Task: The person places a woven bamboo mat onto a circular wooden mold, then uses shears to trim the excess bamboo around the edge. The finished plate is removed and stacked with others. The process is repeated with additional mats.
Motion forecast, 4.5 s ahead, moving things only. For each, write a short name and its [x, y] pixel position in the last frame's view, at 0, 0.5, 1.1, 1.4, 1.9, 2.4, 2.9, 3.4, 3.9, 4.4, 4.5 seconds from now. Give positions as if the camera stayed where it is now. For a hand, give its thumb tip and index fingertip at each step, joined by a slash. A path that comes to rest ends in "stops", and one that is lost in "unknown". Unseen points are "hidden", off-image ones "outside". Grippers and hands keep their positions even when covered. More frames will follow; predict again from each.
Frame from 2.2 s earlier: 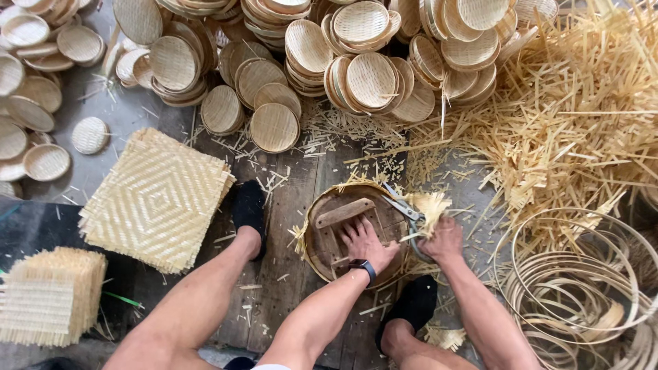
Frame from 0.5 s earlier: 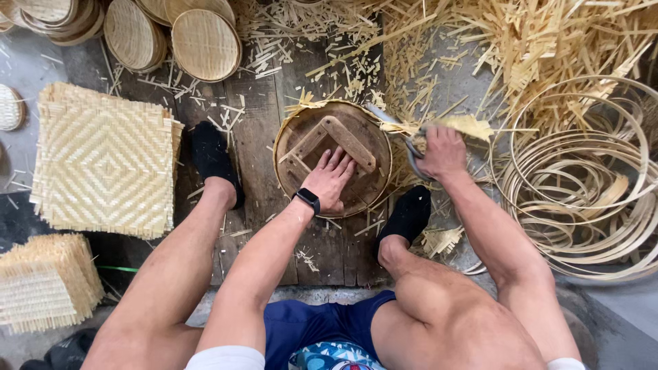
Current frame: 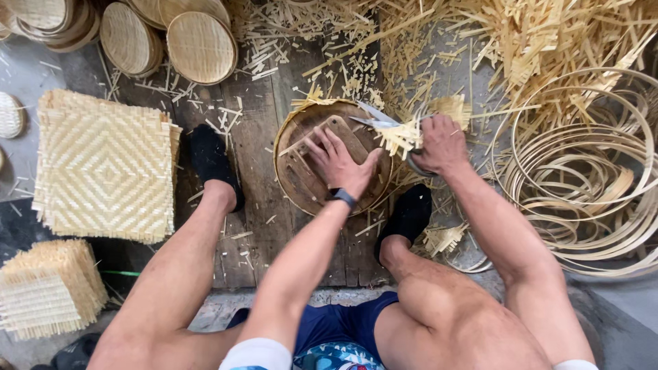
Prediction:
large metal shears: [397, 134] [399, 135] [394, 133] [396, 132] [393, 130] [386, 126] [392, 125] [411, 90] [455, 180] [460, 126] [457, 130]
left hand: [371, 154]/[320, 132] [371, 182]/[343, 133] [354, 197]/[352, 146] [343, 201]/[358, 155] [336, 193]/[364, 165] [324, 203]/[360, 180] [319, 207]/[357, 193] [319, 205]/[356, 194] [327, 205]/[357, 191] [344, 107]/[341, 104] [352, 111]/[346, 105]
right hand: [415, 149]/[431, 133] [415, 146]/[428, 132] [409, 140]/[416, 129] [411, 138]/[421, 124] [400, 141]/[413, 124] [405, 143]/[414, 122] [404, 138]/[421, 121] [428, 106]/[435, 105] [461, 185]/[468, 181] [435, 156]/[447, 145] [392, 169]/[396, 167]

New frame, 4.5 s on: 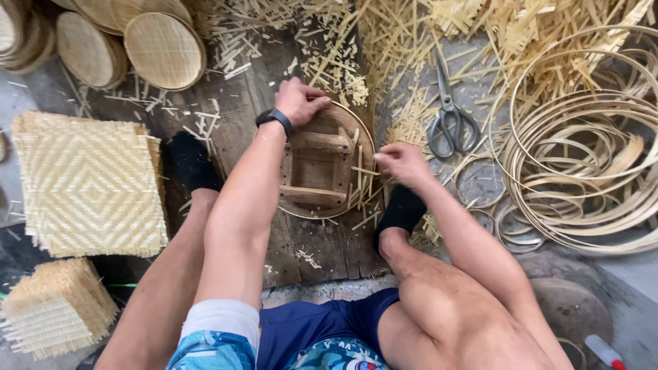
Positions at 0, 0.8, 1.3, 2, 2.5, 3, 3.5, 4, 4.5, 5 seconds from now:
round wooden mold: [318, 159] [315, 157] [312, 155] [313, 138] [318, 135] [274, 150] [385, 174] [387, 168] [341, 144] [320, 141]
round woven bamboo plate: [318, 159] [315, 157] [312, 155] [314, 138] [319, 134] [268, 159] [272, 108] hidden hidden hidden
square woven bamboo mat: [90, 185] [90, 185] [90, 185] [90, 185] [90, 185] [90, 185] [90, 185] [90, 185] [101, 204] [57, 198]
left hand: [328, 103]/[321, 95] [269, 117]/[266, 117] [255, 169]/[256, 173] [282, 191]/[289, 194] [303, 196]/[314, 197] [281, 217]/[262, 202] [204, 90]/[221, 81] [213, 80]/[175, 53] [168, 217]/[141, 214] [84, 205]/[89, 211]
right hand: [378, 158]/[383, 155] [416, 130]/[415, 132] [368, 175]/[374, 165] [371, 162]/[379, 164] [368, 167]/[375, 165] [290, 184]/[292, 152] [421, 177]/[400, 161] [433, 171]/[401, 155] [403, 156]/[380, 150] [365, 189]/[368, 201]

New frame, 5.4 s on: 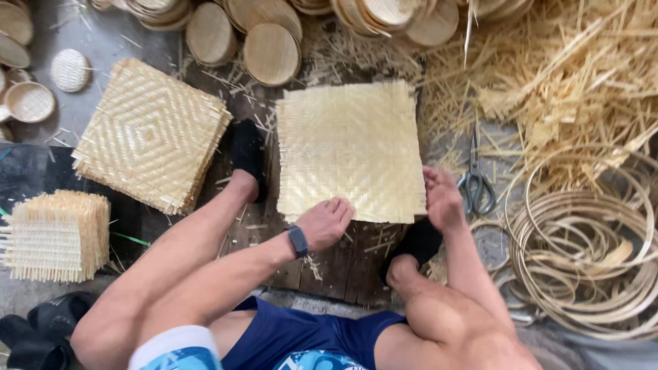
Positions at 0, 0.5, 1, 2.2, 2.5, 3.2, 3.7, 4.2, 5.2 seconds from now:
square woven bamboo mat: [351, 152] [364, 145] [384, 139] [370, 139] [377, 135] stops
thin bamboo hoop: [592, 208] [592, 208] [592, 208] [634, 215] [650, 198] [505, 86] [434, 282] [446, 312] [418, 191]
left hand: [341, 218]/[352, 202] [308, 155]/[301, 153] [334, 177]/[329, 173] [323, 149]/[307, 134] [344, 142]/[317, 112] [348, 105]/[366, 108] [394, 192]/[409, 198] [407, 174]/[396, 221] [313, 112]/[327, 140]
right hand: [432, 174]/[413, 172] [419, 186]/[427, 183] [367, 187]/[372, 155] [557, 244]/[560, 240] [590, 255]/[583, 243] [549, 246]/[564, 219] [396, 212]/[452, 190] [402, 212]/[439, 215] [573, 151]/[532, 163]

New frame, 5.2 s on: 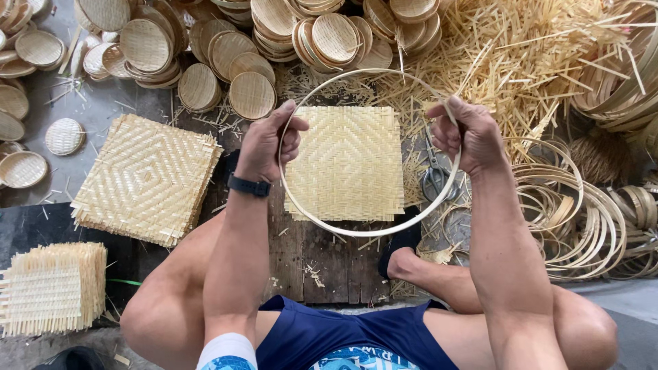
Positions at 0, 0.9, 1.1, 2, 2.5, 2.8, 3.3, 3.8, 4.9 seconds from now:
square woven bamboo mat: [343, 162] [343, 162] [343, 162] [343, 162] [343, 162] [343, 162] [343, 162] [338, 139] [335, 156]
thin bamboo hoop: [370, 152] [351, 114] [345, 119] [335, 149] [337, 147] [338, 150] [335, 154] [340, 134] [336, 151]
left hand: [283, 105]/[297, 127] [260, 115]/[282, 123] [255, 116]/[271, 130] [286, 160]/[281, 157] [289, 157]/[284, 156] [290, 163]/[284, 161] [286, 167]/[283, 167] [333, 102]/[328, 104] [337, 109]/[329, 123]
right hand: [456, 99]/[437, 115] [442, 105]/[418, 109] [433, 109]/[411, 113] [384, 157]/[388, 146] [384, 154]/[387, 149] [387, 159]/[390, 153] [384, 160]/[386, 154] [312, 195]/[317, 160] [373, 119]/[373, 131]

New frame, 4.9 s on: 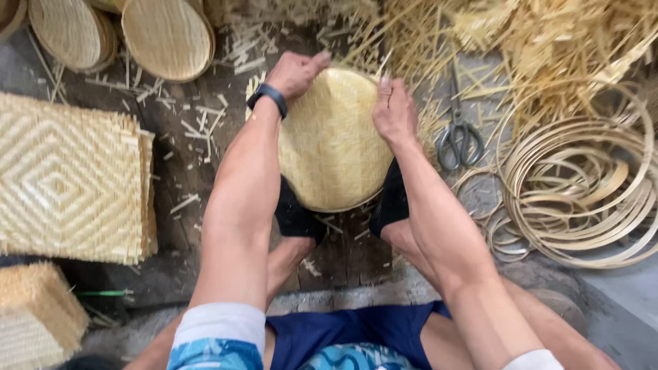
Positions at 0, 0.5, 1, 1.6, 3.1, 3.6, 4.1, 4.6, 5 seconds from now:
large metal shears: [458, 123] [458, 123] [458, 123] [458, 123] [458, 123] [458, 123] [453, 141] [422, 205] [428, 178]
square woven bamboo mat: [331, 138] [334, 141] [337, 161] [339, 174] [342, 163] [339, 170] [338, 174] [331, 166] [330, 162]
thin bamboo hoop: [331, 140] [336, 144] [339, 164] [340, 178] [342, 163] [339, 170] [338, 174] [331, 166] [330, 162]
left hand: [328, 56]/[317, 74] [322, 57]/[312, 74] [269, 119]/[275, 139] [278, 128]/[263, 131] [276, 145]/[263, 137] [327, 185]/[299, 153] [380, 164]/[326, 142] [380, 178]/[335, 136] [373, 185]/[344, 136]
right hand: [387, 78]/[386, 90] [395, 78]/[392, 89] [278, 110]/[305, 104] [391, 152]/[403, 126] [410, 147]/[420, 128] [359, 171]/[360, 138] [442, 172]/[465, 157] [397, 196]/[404, 196] [416, 189]/[432, 182]

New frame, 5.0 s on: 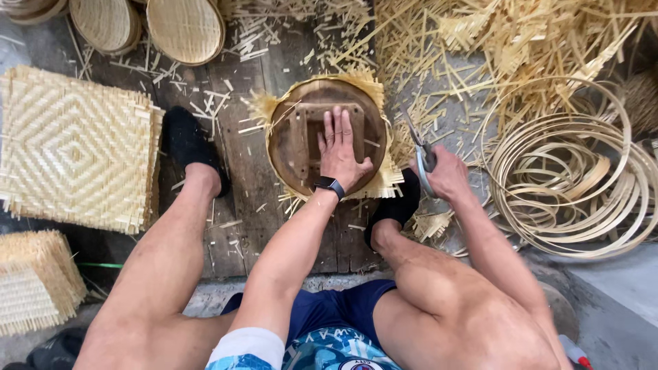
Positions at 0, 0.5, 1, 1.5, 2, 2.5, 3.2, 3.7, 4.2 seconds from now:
large metal shears: [419, 150] [404, 124] [396, 111] [381, 104] [385, 117] [384, 115] [398, 116] [396, 112] [398, 107]
left hand: [369, 161]/[340, 110] [366, 164]/[344, 112] [353, 173]/[358, 121] [334, 181]/[362, 136] [371, 161]/[340, 130] [363, 174]/[344, 132] [344, 187]/[346, 141] [333, 187]/[347, 147] [356, 148]/[332, 107]
right hand: [410, 165]/[426, 160] [406, 134]/[427, 128] [401, 129]/[421, 114] [398, 124]/[413, 103] [404, 140]/[411, 126] [403, 131]/[411, 121] [413, 130]/[422, 118] [409, 132]/[423, 126] [411, 130]/[425, 106]

